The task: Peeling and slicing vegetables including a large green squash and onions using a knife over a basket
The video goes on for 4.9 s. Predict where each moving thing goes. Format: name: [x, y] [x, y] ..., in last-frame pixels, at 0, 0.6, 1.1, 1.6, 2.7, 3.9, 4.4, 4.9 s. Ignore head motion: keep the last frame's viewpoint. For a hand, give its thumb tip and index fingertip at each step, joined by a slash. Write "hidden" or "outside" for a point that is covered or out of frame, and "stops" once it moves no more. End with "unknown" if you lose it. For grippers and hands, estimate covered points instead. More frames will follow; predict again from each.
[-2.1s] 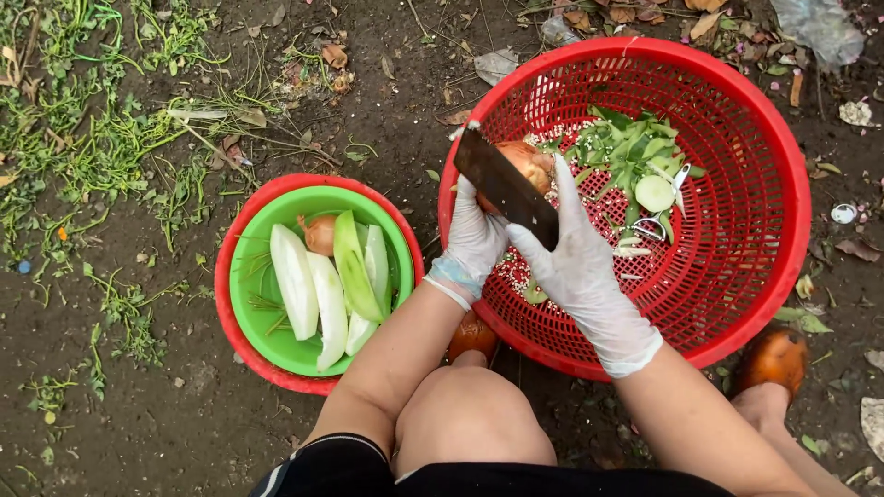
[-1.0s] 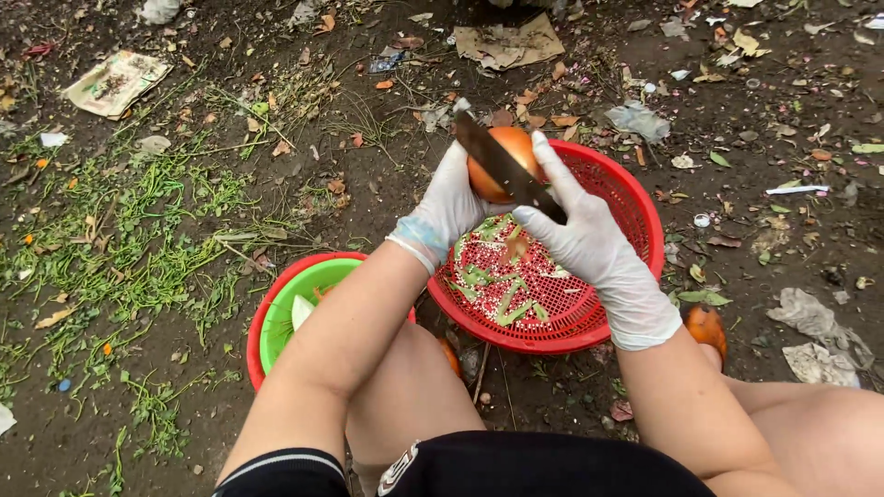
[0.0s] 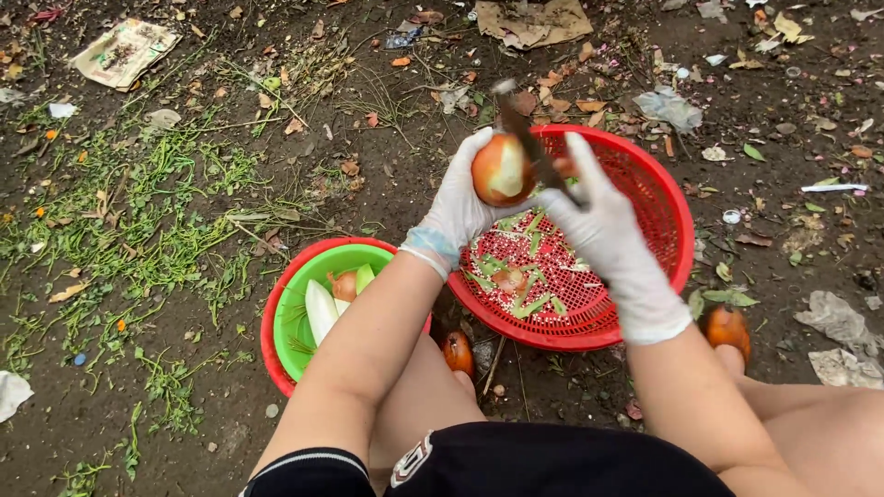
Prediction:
large knife with black handle: [550, 177] [573, 182] [537, 215] [578, 168] [568, 197] [643, 215] [549, 215] [601, 238]
large onion: [504, 170] [522, 184] [521, 185] [542, 205] [540, 198] [563, 181] [539, 175] [534, 174]
left hand: [488, 133]/[509, 140] [513, 151]/[527, 158] [500, 152]/[525, 160] [533, 169]/[536, 171] [533, 163]/[537, 164] [553, 175]/[574, 157] [530, 148]/[544, 151] [531, 150]/[538, 151]
right hand: [560, 183]/[582, 143] [562, 172]/[568, 154] [533, 222]/[560, 177] [558, 179]/[583, 171] [555, 203]/[567, 186] [649, 165]/[631, 177] [528, 230]/[572, 158] [579, 206]/[597, 170]

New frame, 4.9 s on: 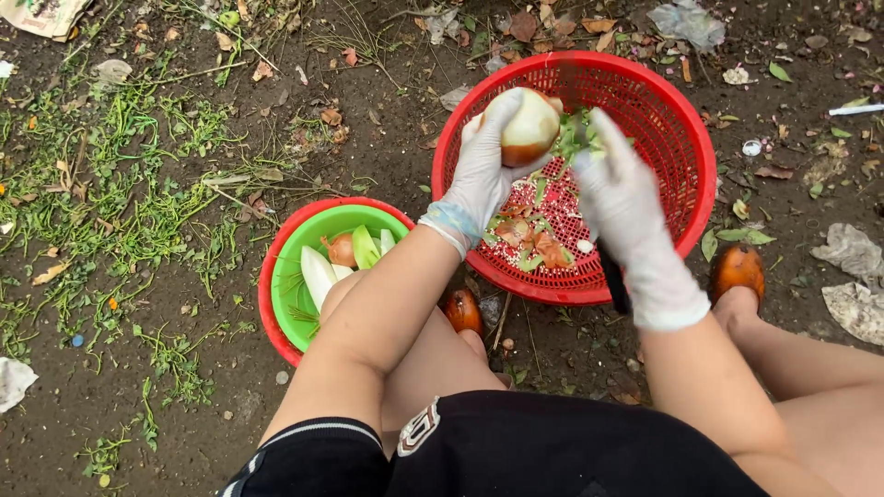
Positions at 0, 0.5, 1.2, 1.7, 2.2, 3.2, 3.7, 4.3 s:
large knife with black handle: [599, 193] [573, 130] [549, 135] [609, 143] [582, 153] [639, 155] [620, 136] [551, 188]
large onion: [522, 126] [529, 137] [524, 118] [541, 123] [541, 129] [552, 145] [552, 163] [536, 146]
left hand: [516, 98]/[524, 98] [524, 104]/[526, 100] [513, 90]/[509, 90] [518, 94]/[541, 92] [528, 97]/[548, 99] [537, 124]/[559, 103] [548, 134]/[566, 106] [516, 102]/[526, 113]
right hand: [574, 159]/[592, 116] [562, 124]/[586, 94] [531, 132]/[561, 113] [621, 102]/[597, 141] [573, 167]/[602, 104] [674, 151]/[623, 189] [610, 117]/[617, 82] [537, 207]/[567, 123]

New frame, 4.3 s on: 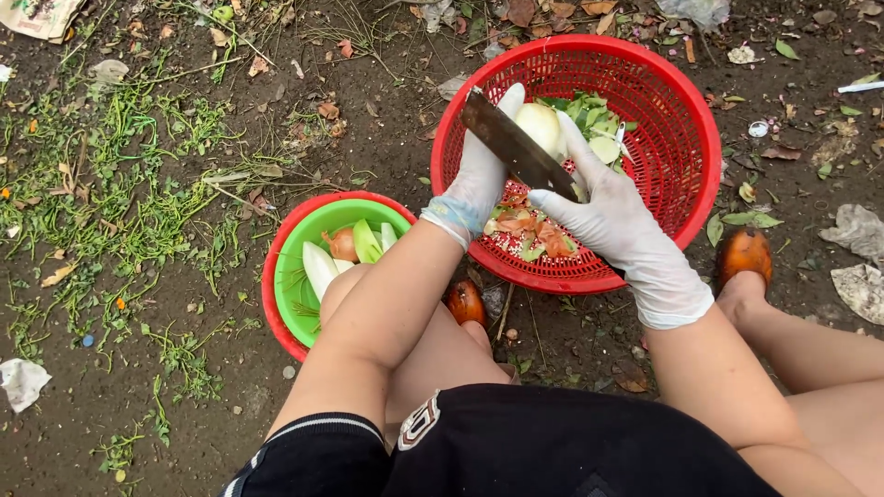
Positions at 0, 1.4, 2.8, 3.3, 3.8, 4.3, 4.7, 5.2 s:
large knife with black handle: [550, 179] [589, 158] [601, 138] [571, 147] [600, 137] [634, 138] [600, 149] [577, 142]
large onion: [535, 137] [549, 127] [541, 119] [537, 136] [550, 125] [530, 120] [552, 132] [543, 135]
left hand: [513, 93]/[523, 103] [517, 87]/[560, 101] [519, 84]/[548, 90] [520, 94]/[548, 98] [519, 97]/[549, 87] [494, 91]/[541, 85] [529, 103]/[556, 104] [532, 104]/[561, 100]
right hand: [536, 200]/[565, 112] [581, 135]/[607, 92] [601, 138]/[635, 98] [547, 163]/[585, 98] [592, 121]/[594, 96] [644, 124]/[627, 108] [613, 138]/[597, 160] [602, 146]/[594, 153]

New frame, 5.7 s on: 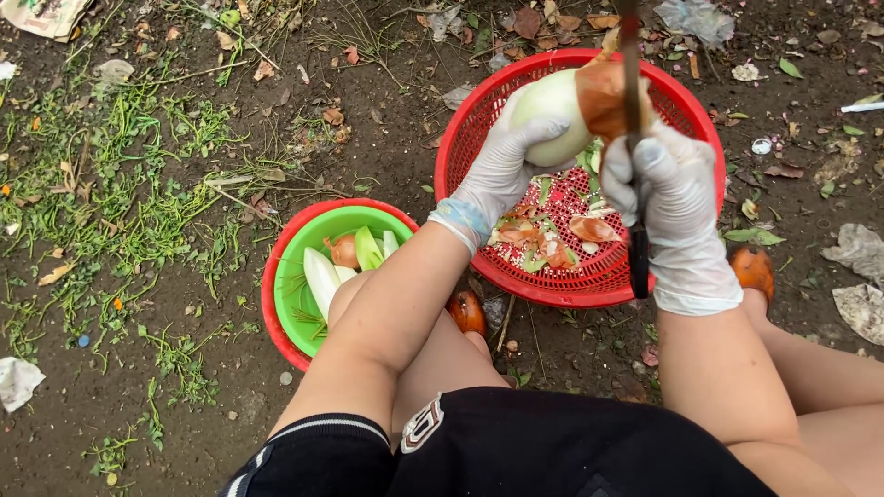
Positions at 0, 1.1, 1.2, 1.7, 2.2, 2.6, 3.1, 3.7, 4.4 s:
large knife with black handle: [634, 124] [594, 134] [616, 152] [614, 251] [601, 281] [582, 284] [578, 282] [585, 204] [636, 197]
large onion: [551, 117] [548, 138] [562, 143] [355, 134] [368, 263] [370, 291] [370, 291] [370, 291] hidden
onion with dry stem: [345, 251] [345, 251] [345, 251] [345, 251] [345, 251] [337, 244] [328, 236] [434, 161] [621, 198]
left hand: [557, 122]/[556, 83] [541, 145]/[562, 99] [550, 149]/[575, 106] [350, 121]/[361, 119] [366, 260]/[352, 259] [353, 247]/[347, 235] [355, 249]/[330, 239] [427, 187]/[444, 109] [602, 218]/[598, 140]
right hand: [642, 147]/[606, 131] [590, 152]/[588, 104] [599, 112]/[588, 93] [600, 219]/[604, 245] [583, 260]/[583, 284] [566, 271]/[584, 295] [565, 263]/[579, 289] [589, 189]/[571, 235] [643, 175]/[625, 169]

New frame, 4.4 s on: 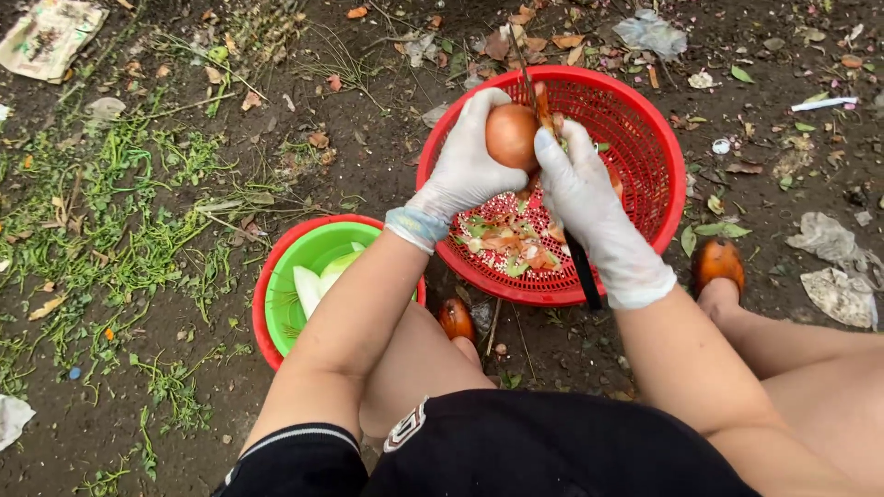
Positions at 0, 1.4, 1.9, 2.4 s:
large knife with black handle: [547, 152] [661, 146] [536, 161] [610, 151]
left hand: [525, 173]/[514, 107] [520, 161]/[524, 109] [529, 152]/[511, 112] [525, 150]/[512, 90]
right hand: [544, 130]/[541, 132] [692, 75]/[648, 114] [521, 180]/[550, 113] [615, 115]/[595, 151]

